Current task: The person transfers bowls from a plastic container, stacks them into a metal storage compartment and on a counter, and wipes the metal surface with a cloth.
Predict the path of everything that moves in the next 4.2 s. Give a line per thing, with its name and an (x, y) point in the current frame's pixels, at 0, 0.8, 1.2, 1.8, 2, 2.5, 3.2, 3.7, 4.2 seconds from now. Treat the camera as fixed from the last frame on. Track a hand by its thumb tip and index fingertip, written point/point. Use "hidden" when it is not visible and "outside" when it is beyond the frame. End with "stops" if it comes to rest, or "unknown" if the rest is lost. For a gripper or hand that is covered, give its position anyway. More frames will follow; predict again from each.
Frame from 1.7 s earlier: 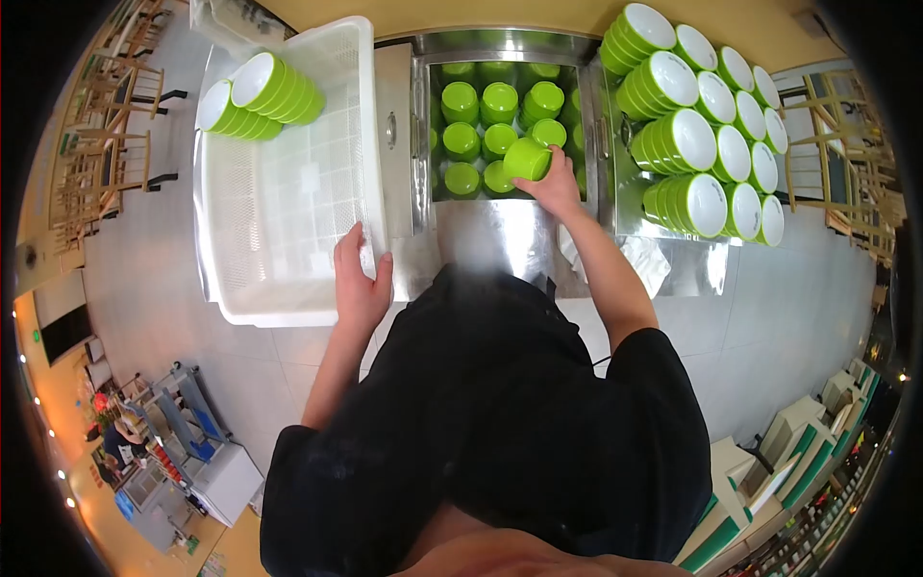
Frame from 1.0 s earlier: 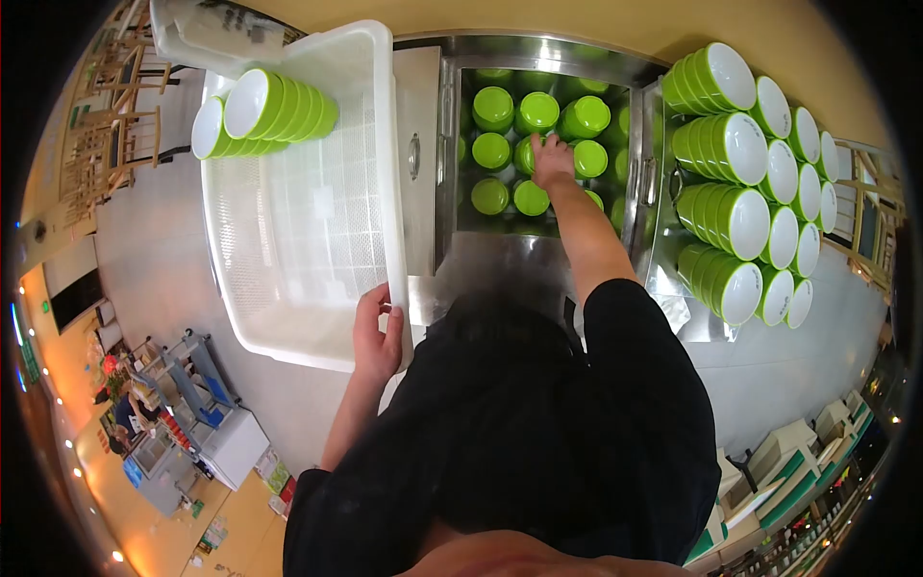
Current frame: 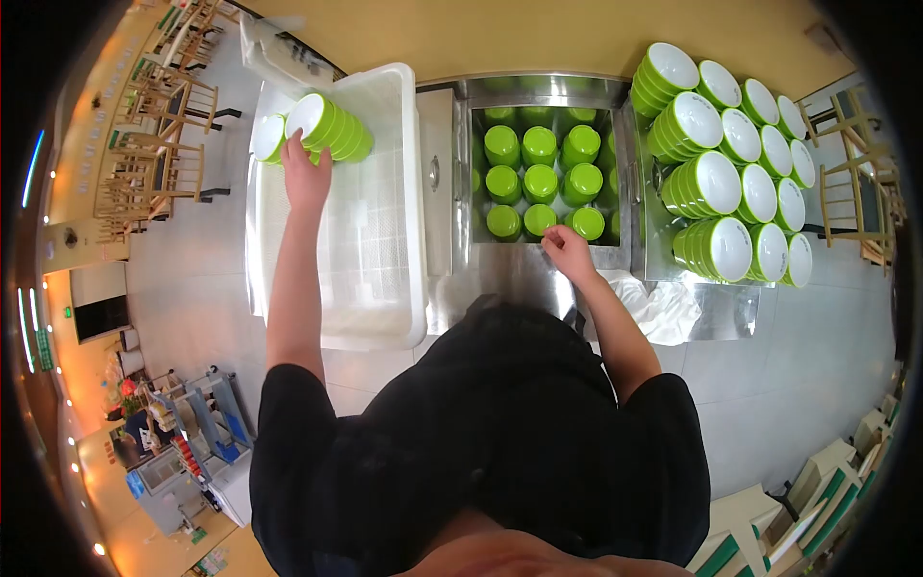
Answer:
green bowl with white inside: (309, 118) (373, 140) (529, 239) (583, 231) (567, 212) (538, 217) stops
left hand: (326, 150)/(302, 130) (367, 185)/(365, 179) (503, 262)/(510, 262) (449, 271)/(453, 256) (447, 268)/(452, 262) (445, 268)/(448, 261) (445, 269)/(450, 261) (416, 245)/(416, 227) (330, 148)/(317, 133)
right hand: (543, 242)/(546, 234) (555, 281)/(559, 275) (560, 248)/(527, 232) (574, 252)/(603, 218) (559, 234)/(585, 197) (538, 234)/(544, 198) (542, 227)/(550, 213) (529, 267)/(531, 261) (556, 288)/(558, 283)

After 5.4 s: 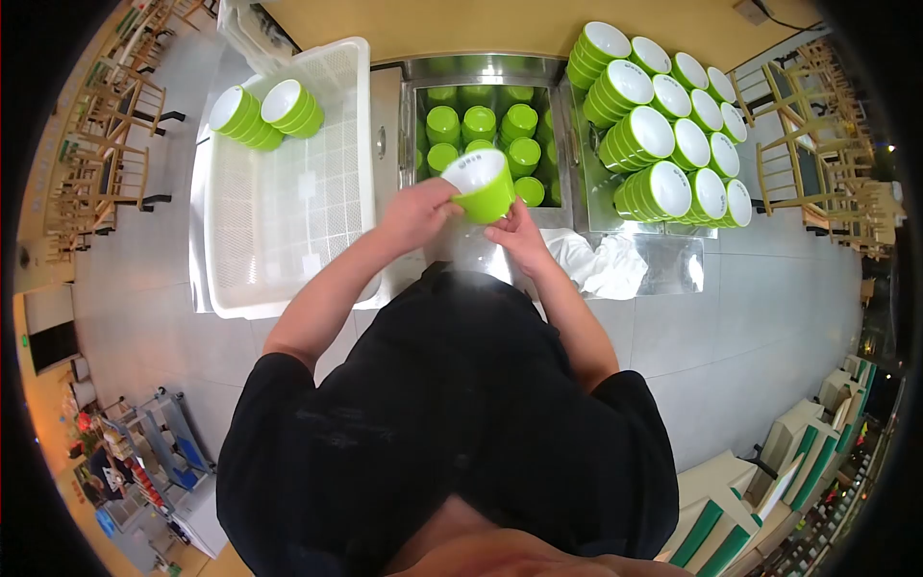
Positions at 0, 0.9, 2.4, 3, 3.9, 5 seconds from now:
green bowl with white inside: (480, 185) (481, 190) (443, 156) stops
green bowl with white inside: (286, 104) (286, 104) (286, 104) (286, 104) (283, 103) (499, 191)
left hand: (456, 209)/(457, 199) (436, 244)/(432, 241) (453, 213)/(456, 202) (417, 167)/(421, 150) (289, 124)/(282, 121) (476, 198)/(474, 187)
right hand: (484, 233)/(493, 194) (483, 196)/(496, 180) (465, 194)/(468, 182) (484, 227)/(484, 223) (510, 258)/(510, 257) (526, 201)/(500, 186)

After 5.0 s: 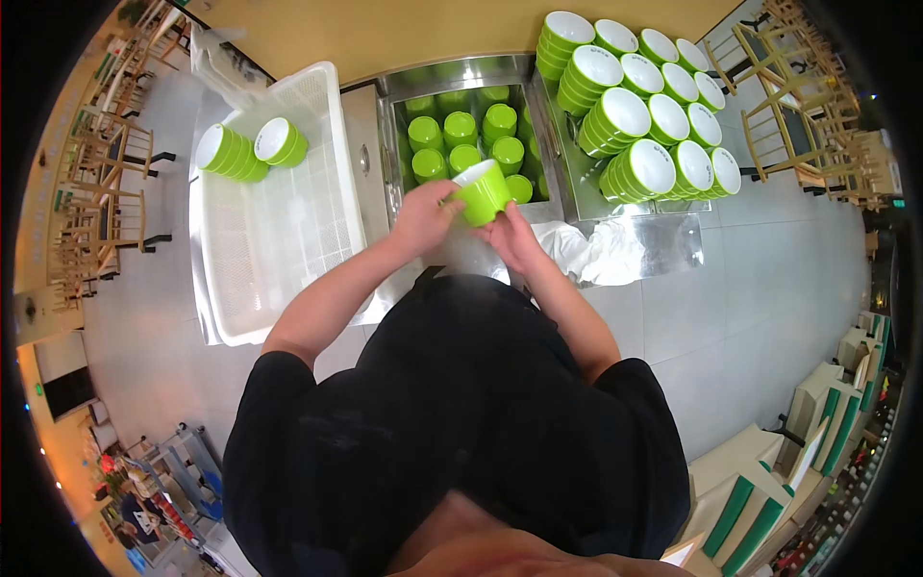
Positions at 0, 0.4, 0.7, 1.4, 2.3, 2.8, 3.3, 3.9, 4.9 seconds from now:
green bowl with white inside: (480, 192) (495, 216) (493, 194) (427, 191) (432, 201) stops
green bowl with white inside: (275, 140) (275, 140) (275, 140) (275, 140) (275, 140) (275, 140) (276, 138) (266, 146) (452, 193)
left hand: (457, 202)/(454, 192) (448, 234)/(452, 214) (372, 224)/(355, 189) (363, 221)/(339, 187) (361, 228)/(342, 186) (338, 207)/(322, 180) (286, 161)/(275, 144) (266, 163)/(261, 159) (431, 226)/(427, 209)
right hand: (507, 198)/(482, 187) (516, 209)/(498, 203) (496, 187)/(506, 179) (427, 206)/(432, 171) (463, 215)/(463, 209) (463, 255)/(464, 253) (497, 261)/(497, 257) (503, 257)/(504, 254) (455, 215)/(463, 179)

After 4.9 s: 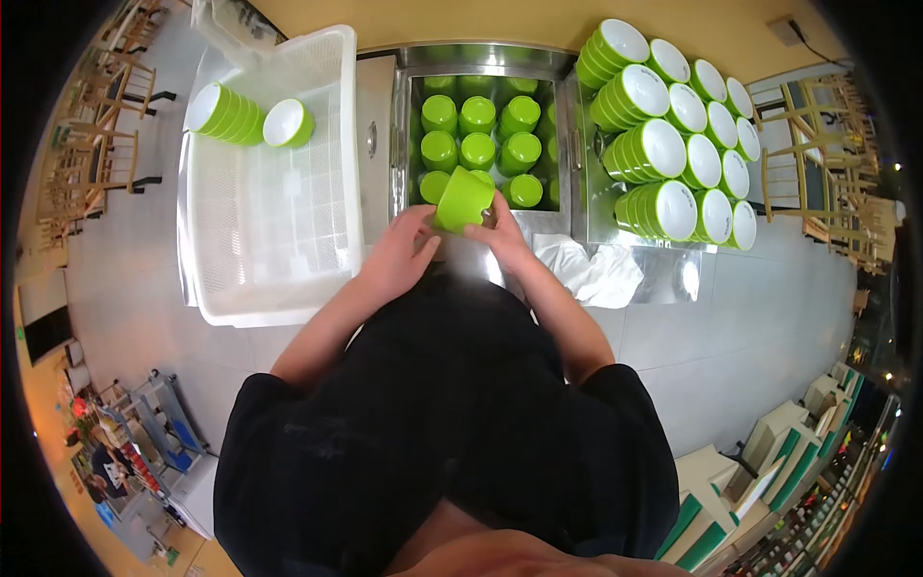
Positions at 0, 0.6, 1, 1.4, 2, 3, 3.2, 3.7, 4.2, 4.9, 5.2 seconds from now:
green bowl with white inside: (464, 201) (457, 112) (432, 103) stops
green bowl with white inside: (288, 123) (288, 123) (288, 123) (288, 123) (288, 123) (288, 135) (283, 121) (461, 182) (503, 195) (483, 111) (470, 109)
left hand: (437, 240)/(435, 218) (387, 219)/(387, 195) (386, 219)/(388, 195) (386, 219)/(387, 197) (386, 219)/(386, 200) (300, 156)/(291, 156) (281, 139)/(273, 142) (434, 214)/(432, 205) (380, 201)/(364, 160) (355, 223)/(338, 177) (356, 220)/(338, 174)
right hand: (464, 227)/(478, 184) (453, 130)/(475, 94) (428, 122)/(443, 84) (432, 121)/(447, 89) (474, 211)/(475, 200) (498, 258)/(499, 254) (499, 250)/(499, 247) (471, 231)/(490, 171) (497, 204)/(518, 181) (477, 125)/(500, 91) (469, 126)/(476, 89)

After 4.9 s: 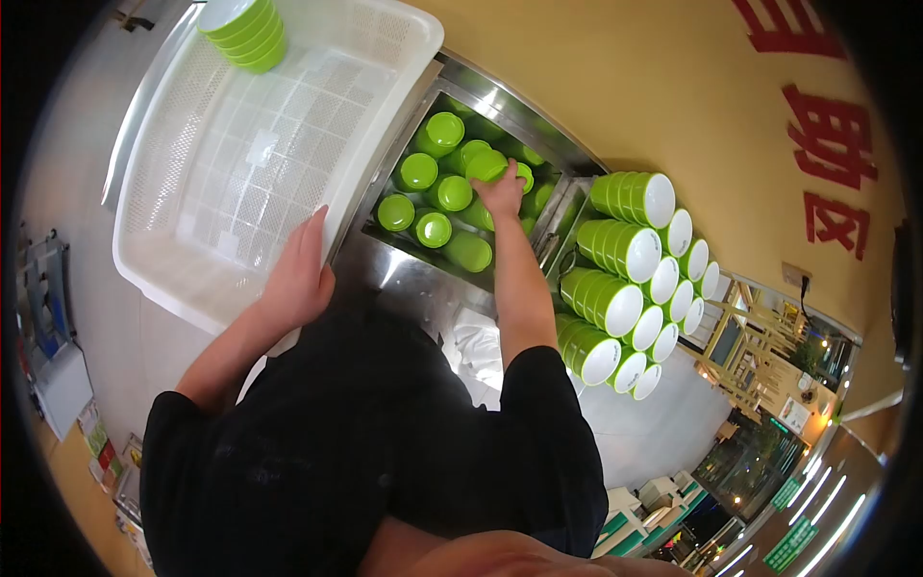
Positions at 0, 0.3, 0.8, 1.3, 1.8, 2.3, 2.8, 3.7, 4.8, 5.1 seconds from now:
green bowl with white inside: (486, 169) (473, 154) stops
green bowl with white inside: (231, 13) (231, 13) (231, 13) (231, 13) (230, 6) outside (414, 253) (500, 230) (518, 174) (519, 181)
left hand: (316, 266)/(320, 208) (319, 263)/(321, 203) (321, 267)/(322, 206) (321, 245)/(310, 197) (217, 41)/(217, 27) (211, 30)/(213, 23) (364, 255)/(368, 242) (401, 324)/(417, 303) (374, 277)/(384, 257) (370, 280)/(380, 264)
right hand: (472, 183)/(514, 160) (463, 173)/(492, 140) (468, 190)/(493, 172) (423, 282)/(425, 275) (435, 314)/(438, 308) (432, 335)/(433, 333) (434, 316)/(453, 292) (489, 238)/(531, 223) (512, 187)/(521, 159) (468, 215)/(485, 196)

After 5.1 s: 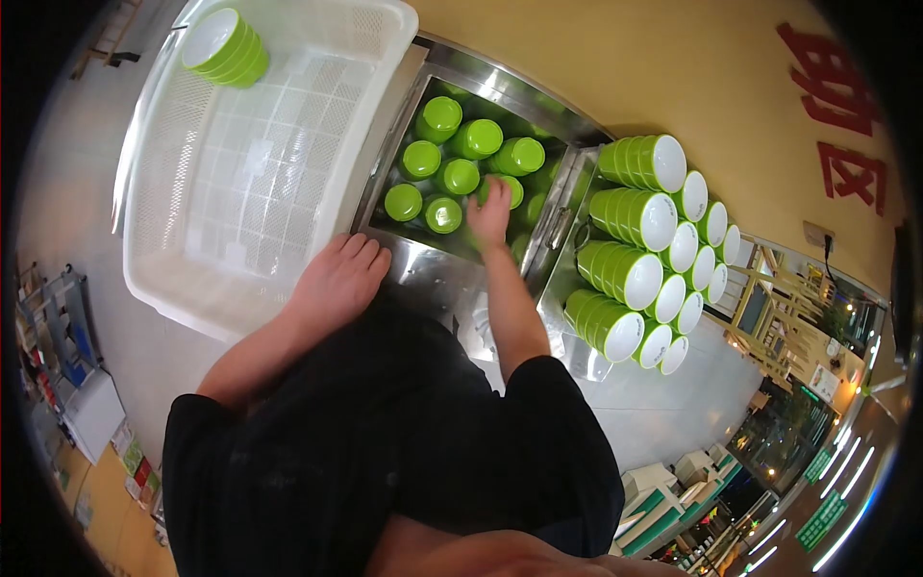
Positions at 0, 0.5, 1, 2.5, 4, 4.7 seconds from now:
green bowl with white inside: (213, 39) (213, 39) (211, 41) (324, 168) (504, 195) (510, 196)
left hand: (373, 272)/(381, 255) (377, 287)/(383, 269) (231, 98)/(211, 65) (290, 236)/(283, 236) (351, 267)/(361, 249) (352, 265)/(361, 252)
right hand: (474, 197)/(490, 176) (436, 280)/(436, 269) (439, 308)/(441, 299) (440, 302)/(446, 289) (498, 216)/(518, 180) (481, 216)/(499, 195)

